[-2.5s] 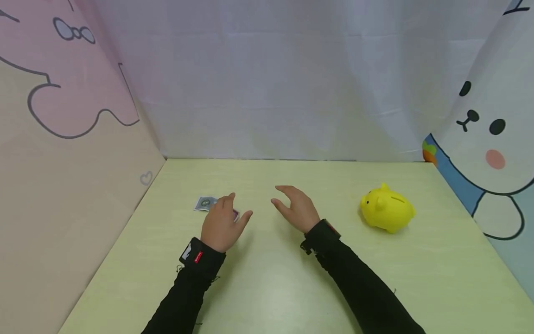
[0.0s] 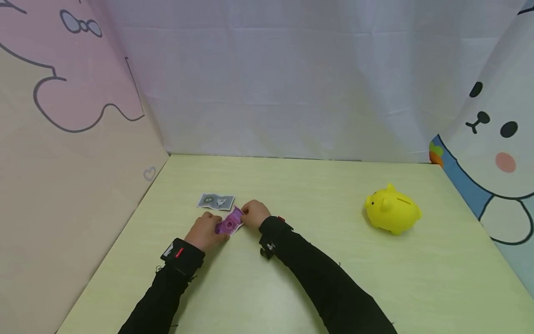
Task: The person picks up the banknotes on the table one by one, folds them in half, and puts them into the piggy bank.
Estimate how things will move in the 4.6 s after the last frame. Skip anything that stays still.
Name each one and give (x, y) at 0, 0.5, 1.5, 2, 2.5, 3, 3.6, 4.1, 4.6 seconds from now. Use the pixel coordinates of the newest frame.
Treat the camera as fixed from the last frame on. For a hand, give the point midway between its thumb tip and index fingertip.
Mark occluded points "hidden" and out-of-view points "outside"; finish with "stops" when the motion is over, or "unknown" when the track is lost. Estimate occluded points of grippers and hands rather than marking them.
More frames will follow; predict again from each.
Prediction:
purple banknote: (229, 223) (232, 218) (257, 203) (275, 196) (294, 195) (299, 194) stops
left hand: (224, 229) (223, 224) (240, 213) (257, 201) (273, 196) (278, 194) (278, 192) (276, 190) (282, 192)
right hand: (240, 217) (245, 214) (271, 201) (292, 197) (311, 196) stops

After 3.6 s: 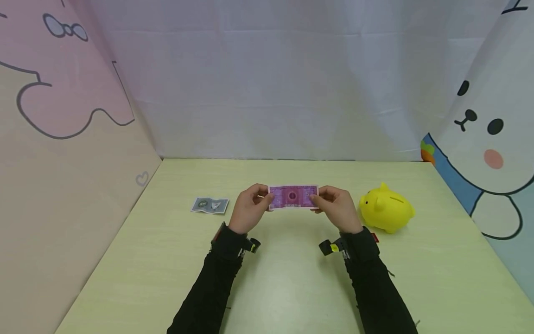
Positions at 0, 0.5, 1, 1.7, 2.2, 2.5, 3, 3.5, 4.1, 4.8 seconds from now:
left hand: (272, 195) (271, 192) (277, 194) (288, 197) (288, 200) (288, 200) stops
right hand: (310, 197) (311, 196) (308, 197) (301, 199) (299, 199) (301, 194) (294, 198) stops

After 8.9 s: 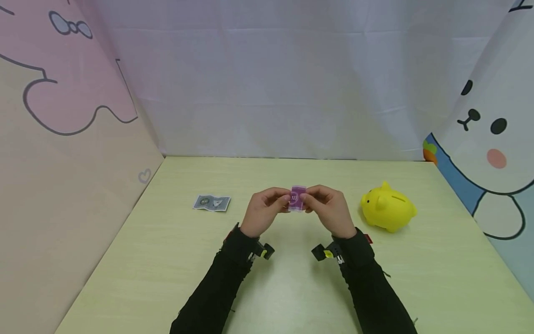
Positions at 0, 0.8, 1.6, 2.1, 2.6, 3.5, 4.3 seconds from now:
left hand: (291, 196) (296, 201) (297, 203) (296, 202) (296, 204) stops
right hand: (300, 196) (301, 195) (297, 197) (299, 193) (297, 195) (298, 197) (345, 181)

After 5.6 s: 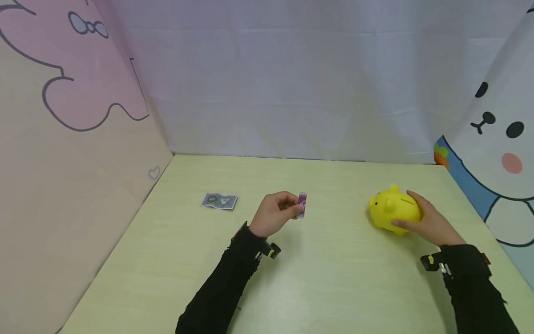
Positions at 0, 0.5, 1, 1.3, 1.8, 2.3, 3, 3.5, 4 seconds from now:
yellow piggy bank: (395, 211) (387, 212) (375, 213) (364, 215) (344, 219) (326, 222) (307, 226) stops
right hand: (400, 205) (391, 207) (378, 210) (368, 212) (346, 217) (327, 221) (307, 225) stops

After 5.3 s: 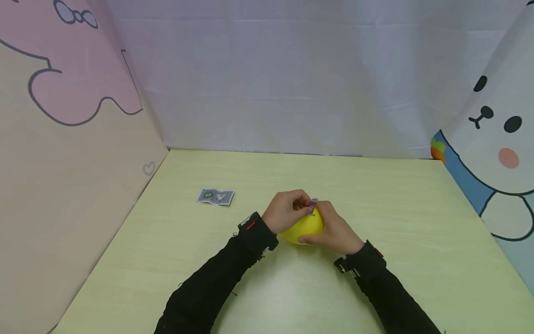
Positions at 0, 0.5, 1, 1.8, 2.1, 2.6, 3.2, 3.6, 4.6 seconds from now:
left hand: (312, 209) (312, 211) (311, 212) (317, 207) (313, 209) (308, 215) (306, 216) stops

